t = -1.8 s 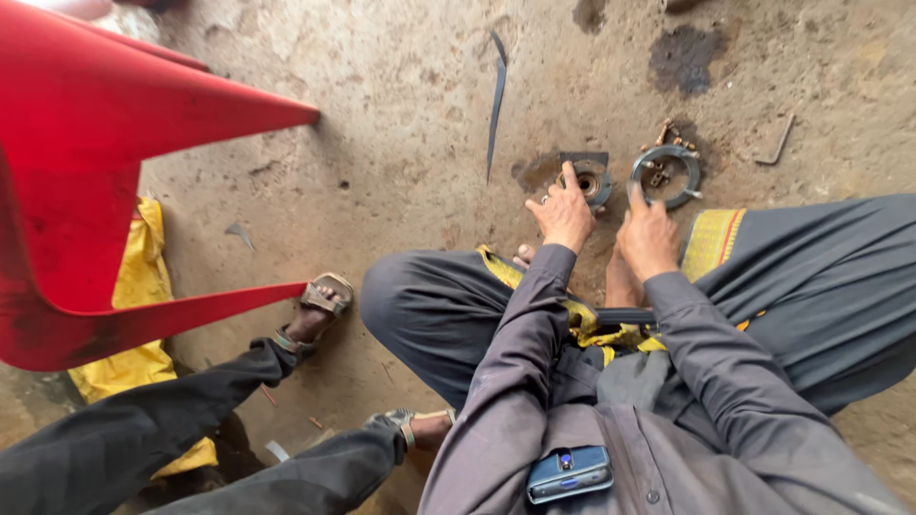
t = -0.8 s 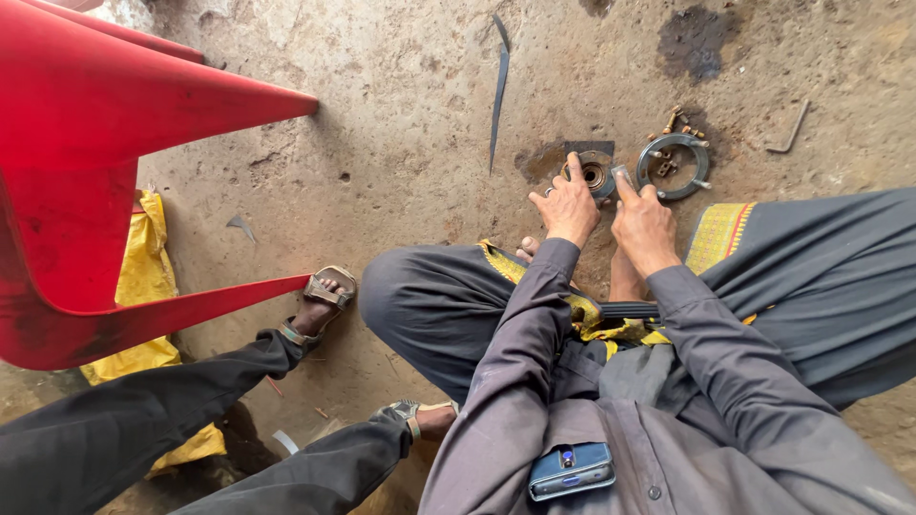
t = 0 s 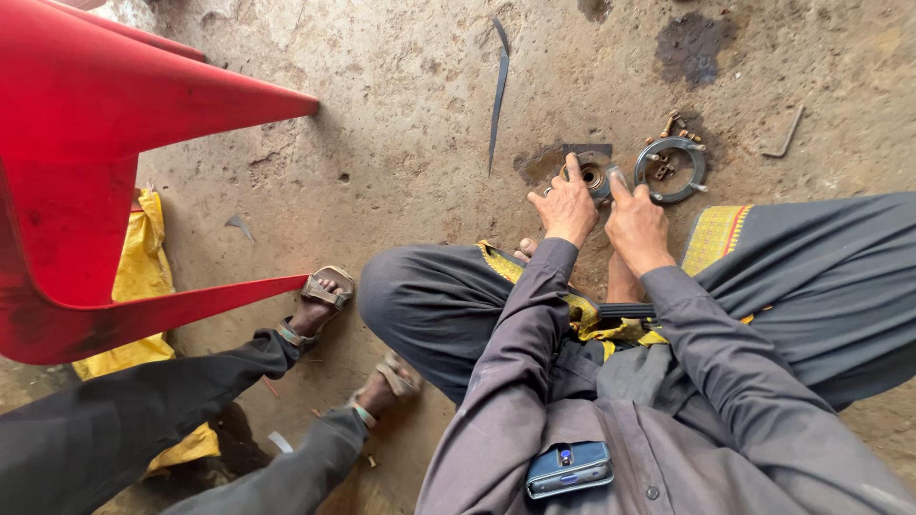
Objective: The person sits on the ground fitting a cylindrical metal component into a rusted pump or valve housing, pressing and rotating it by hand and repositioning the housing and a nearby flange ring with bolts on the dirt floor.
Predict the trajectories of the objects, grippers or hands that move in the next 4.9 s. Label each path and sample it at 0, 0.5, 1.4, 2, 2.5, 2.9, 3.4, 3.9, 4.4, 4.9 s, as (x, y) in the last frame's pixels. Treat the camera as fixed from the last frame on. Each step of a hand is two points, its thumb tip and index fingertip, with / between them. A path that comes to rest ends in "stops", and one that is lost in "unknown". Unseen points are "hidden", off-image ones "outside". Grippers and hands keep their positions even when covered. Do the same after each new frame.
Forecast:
small flat metal scraper: (614, 175) (609, 174) (607, 173) (607, 172) (606, 169) (604, 168) (602, 167) (599, 161) (611, 177) (618, 175)
right hand: (615, 209)/(614, 179) (611, 204)/(608, 173) (608, 204)/(605, 173) (610, 198)/(605, 168) (611, 196)/(602, 164) (607, 196)/(600, 166) (605, 193)/(599, 163) (604, 189)/(597, 160) (614, 206)/(609, 175) (617, 202)/(613, 170)

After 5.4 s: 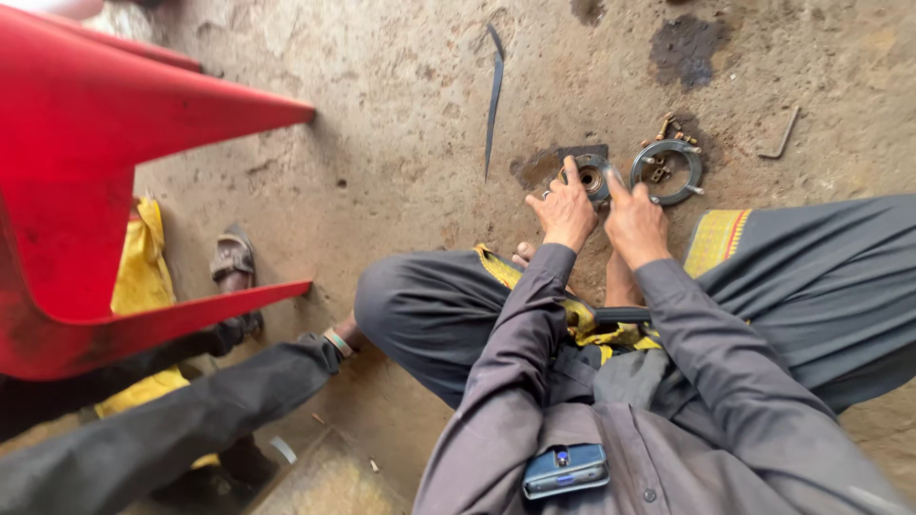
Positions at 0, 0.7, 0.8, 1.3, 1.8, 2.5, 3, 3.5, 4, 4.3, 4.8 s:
small flat metal scraper: (611, 176) (650, 160) (643, 165) (618, 180) (613, 176) (617, 183) (616, 179) (623, 178) (621, 174) (618, 166) (634, 191)
left hand: (585, 201)/(561, 154) (574, 224)/(507, 177) (558, 200)/(490, 167) (617, 204)/(564, 146) (587, 197)/(573, 148) (617, 198)/(576, 149) (619, 200)/(577, 151) (619, 200)/(579, 151) (622, 202)/(584, 152) (622, 201)/(584, 149) (614, 218)/(557, 150)
right hand: (613, 201)/(609, 170) (641, 181)/(659, 147) (632, 186)/(645, 152) (622, 206)/(623, 179) (616, 208)/(612, 180) (619, 203)/(612, 176) (619, 201)/(614, 173) (623, 198)/(618, 168) (627, 202)/(620, 171) (625, 198)/(620, 169) (638, 203)/(643, 180)

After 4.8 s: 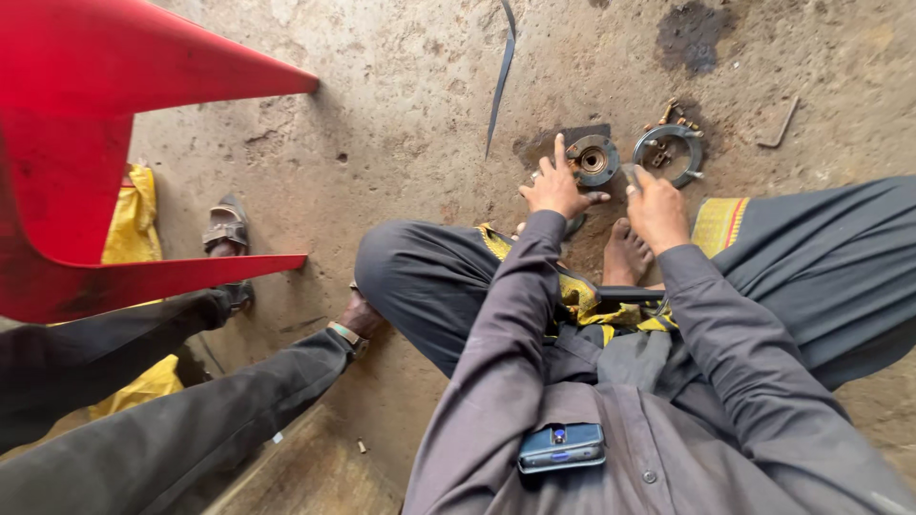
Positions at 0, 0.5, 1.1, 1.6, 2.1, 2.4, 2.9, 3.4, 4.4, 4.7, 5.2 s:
round rusted metal housing: (593, 160) (593, 163) (594, 166) (598, 166) (600, 167) (601, 166) (603, 165) (597, 165) (580, 180) stops
small flat metal scraper: (630, 175) (615, 178) (618, 175) (621, 171) (622, 174) (622, 175) (626, 172) (644, 174) (548, 293) (472, 387) (460, 385)
left hand: (609, 200)/(556, 131) (611, 189)/(576, 127) (614, 192)/(576, 136) (617, 191)/(578, 136) (618, 190)/(579, 134) (619, 188)/(580, 134) (620, 189)/(583, 133) (617, 194)/(577, 136) (602, 196)/(549, 134) stops
right hand: (633, 186)/(639, 164) (619, 203)/(620, 176) (617, 197)/(619, 170) (620, 191)/(622, 164) (620, 190)/(622, 164) (619, 191)/(622, 165) (621, 192)/(624, 166) (650, 178)/(648, 167) (686, 292)/(646, 231) (559, 428)/(510, 397) (572, 377)/(513, 320)

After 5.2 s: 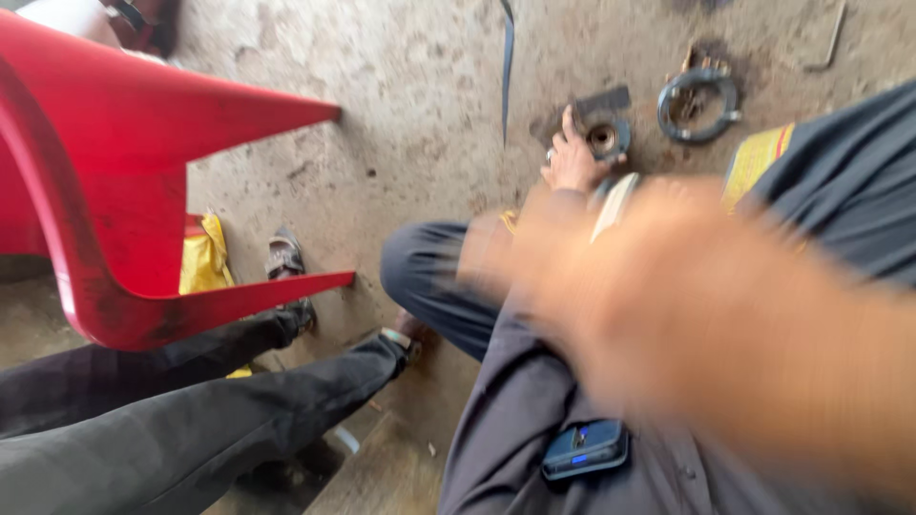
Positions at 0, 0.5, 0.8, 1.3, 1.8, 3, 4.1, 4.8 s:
small flat metal scraper: (459, 324) (430, 312) (458, 432) (527, 101) (631, 138) (636, 145) (642, 151) (629, 134)
left hand: (626, 160)/(564, 104) (634, 154)/(569, 98) (632, 156)/(565, 98) (592, 176)/(528, 123) (629, 167)/(581, 100) (633, 166)/(586, 115) stops
right hand: (561, 300)/(498, 255) (545, 391)/(471, 318) (575, 478)/(489, 415) (581, 179)/(559, 125) (634, 157)/(639, 131) (636, 180)/(637, 148) (642, 173)/(638, 141) (638, 173)/(632, 141)

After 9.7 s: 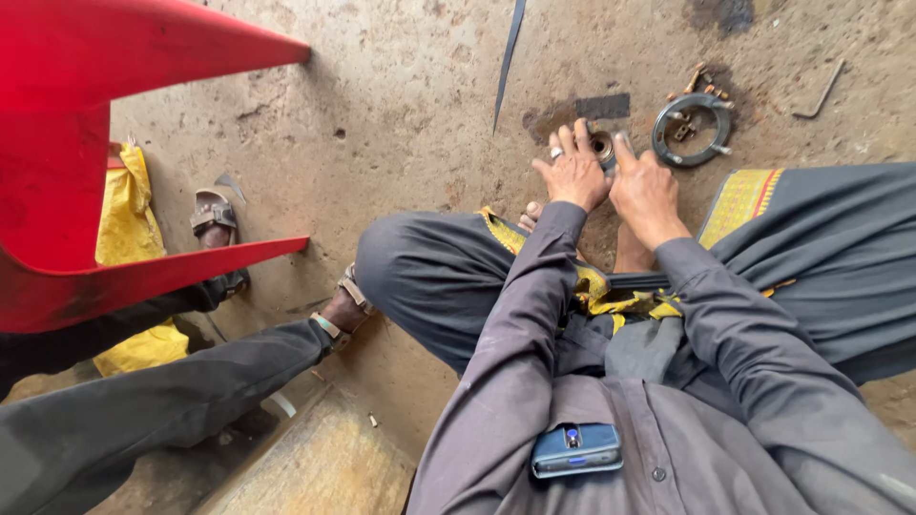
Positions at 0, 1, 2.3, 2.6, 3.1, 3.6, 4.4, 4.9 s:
small flat metal scraper: (620, 140) (618, 138) (628, 143) (629, 149) (634, 149) (633, 143) (634, 157) (632, 144)
left hand: (619, 166)/(575, 117) (622, 158)/(591, 107) (622, 174)/(592, 112) stops
right hand: (618, 174)/(618, 139) (624, 170)/(617, 136) (629, 178)/(626, 146) (629, 181)/(625, 145) (632, 180)/(630, 144) (630, 172)/(630, 136) (634, 191)/(633, 159) (631, 178)/(631, 143)

